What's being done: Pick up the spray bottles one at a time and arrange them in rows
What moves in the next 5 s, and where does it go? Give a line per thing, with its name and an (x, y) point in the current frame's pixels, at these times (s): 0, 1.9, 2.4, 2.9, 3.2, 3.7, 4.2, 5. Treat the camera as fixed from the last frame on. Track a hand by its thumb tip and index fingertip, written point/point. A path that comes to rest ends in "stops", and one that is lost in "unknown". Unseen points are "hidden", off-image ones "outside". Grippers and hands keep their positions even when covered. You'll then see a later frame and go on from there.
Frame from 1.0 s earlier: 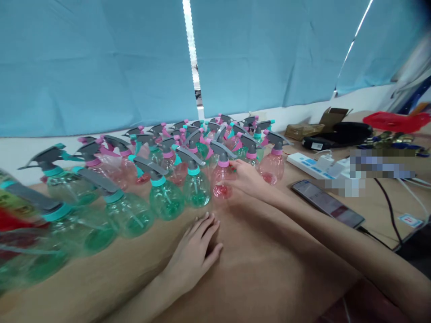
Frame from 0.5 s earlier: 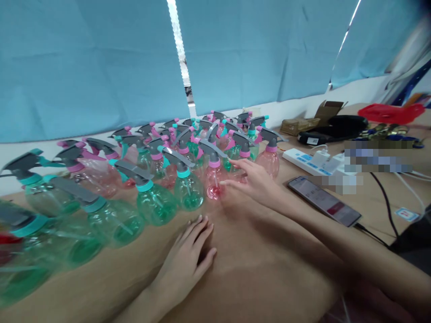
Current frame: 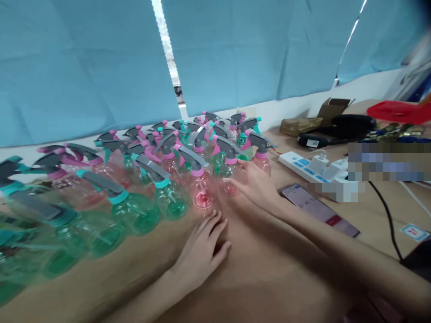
pink spray bottle with grey trigger head: (230, 172) (209, 251) (189, 260) (199, 241) (198, 239) (193, 241) (195, 239) (205, 238)
left hand: (226, 244)/(226, 222) (218, 300)/(202, 232) (203, 288)/(196, 238) (201, 284)/(197, 240) (200, 281)/(196, 241) (199, 276)/(196, 240) stops

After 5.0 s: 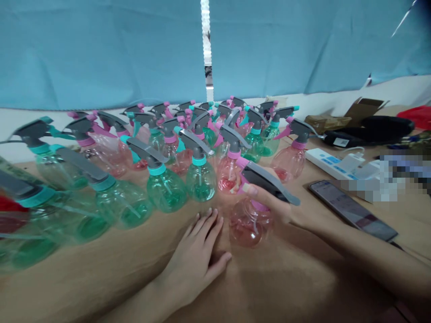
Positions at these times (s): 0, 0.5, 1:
right hand: (244, 188)/(244, 191) (239, 192)/(227, 176) (235, 189)/(231, 180)

